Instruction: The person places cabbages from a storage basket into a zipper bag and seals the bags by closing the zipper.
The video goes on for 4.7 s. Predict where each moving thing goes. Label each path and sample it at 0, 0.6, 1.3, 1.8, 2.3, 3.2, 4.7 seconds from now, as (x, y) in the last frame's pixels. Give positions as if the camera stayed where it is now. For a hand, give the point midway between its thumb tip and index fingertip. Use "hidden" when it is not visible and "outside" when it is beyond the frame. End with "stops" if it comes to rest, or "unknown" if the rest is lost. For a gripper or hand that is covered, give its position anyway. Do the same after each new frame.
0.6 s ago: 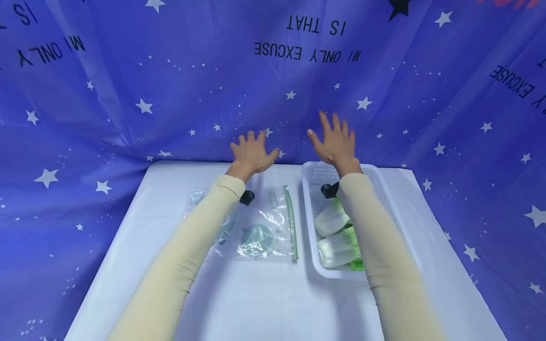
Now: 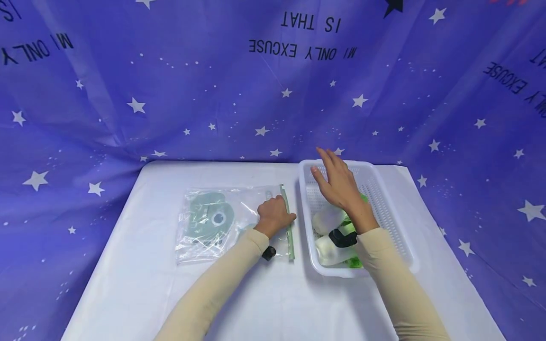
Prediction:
clear zipper bag with green seal: (234, 224) (209, 229) (211, 235) (217, 227) (209, 234) (207, 236) (206, 237)
green and white cabbage: (340, 215) (340, 215) (340, 215) (340, 215) (340, 215) (334, 201) (304, 236)
left hand: (286, 212) (259, 222) (240, 228) (238, 224) stops
right hand: (315, 157) (291, 193) (265, 260) (264, 259) (298, 232) (338, 200) (308, 235)

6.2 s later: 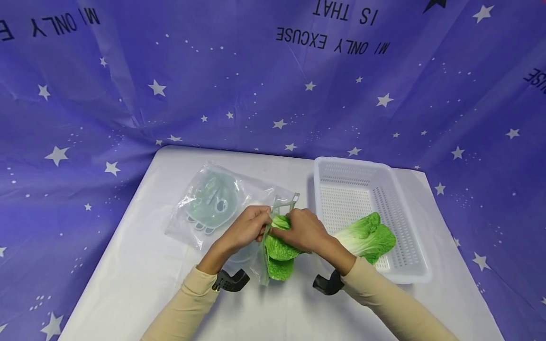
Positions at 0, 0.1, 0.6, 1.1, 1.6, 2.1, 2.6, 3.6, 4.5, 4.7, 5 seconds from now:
clear zipper bag with green seal: (229, 213) (226, 218) (222, 220) (214, 224) (230, 207) (238, 209) (268, 200) (257, 222) (264, 234) stops
green and white cabbage: (271, 241) (270, 241) (257, 240) (259, 236) (259, 217) (262, 209) (260, 209) (233, 231) (241, 241) stops
green and white cabbage: (363, 242) (363, 242) (363, 242) (363, 242) (363, 242) (363, 242) (363, 242) (363, 242) (358, 243) (360, 241) (369, 228)
left hand: (266, 224) (266, 225) (267, 225) (248, 208) (232, 186) (226, 189) (217, 196) (237, 188) (276, 207) stops
right hand: (280, 234) (277, 236) (272, 235) (292, 216) (276, 245) (272, 241) (315, 190) (329, 208) (359, 241) (361, 239) (372, 224)

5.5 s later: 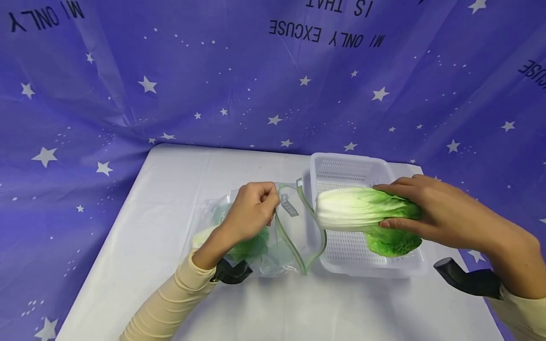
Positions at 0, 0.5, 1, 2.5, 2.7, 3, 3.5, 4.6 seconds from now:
clear zipper bag with green seal: (258, 233) (253, 234) (247, 233) (276, 212) (281, 201) (288, 196) (300, 200) (290, 201)
green and white cabbage: (235, 243) (231, 245) (228, 249) hidden hidden hidden (273, 201) hidden
green and white cabbage: (369, 215) (320, 244) (302, 244) (290, 204) (281, 206) (287, 205) (308, 215) (299, 210)
left hand: (272, 206) (271, 207) (270, 209) (221, 182) (235, 194) (242, 190) (259, 161) (266, 155)
right hand: (376, 209) (323, 241) (306, 238) unknown

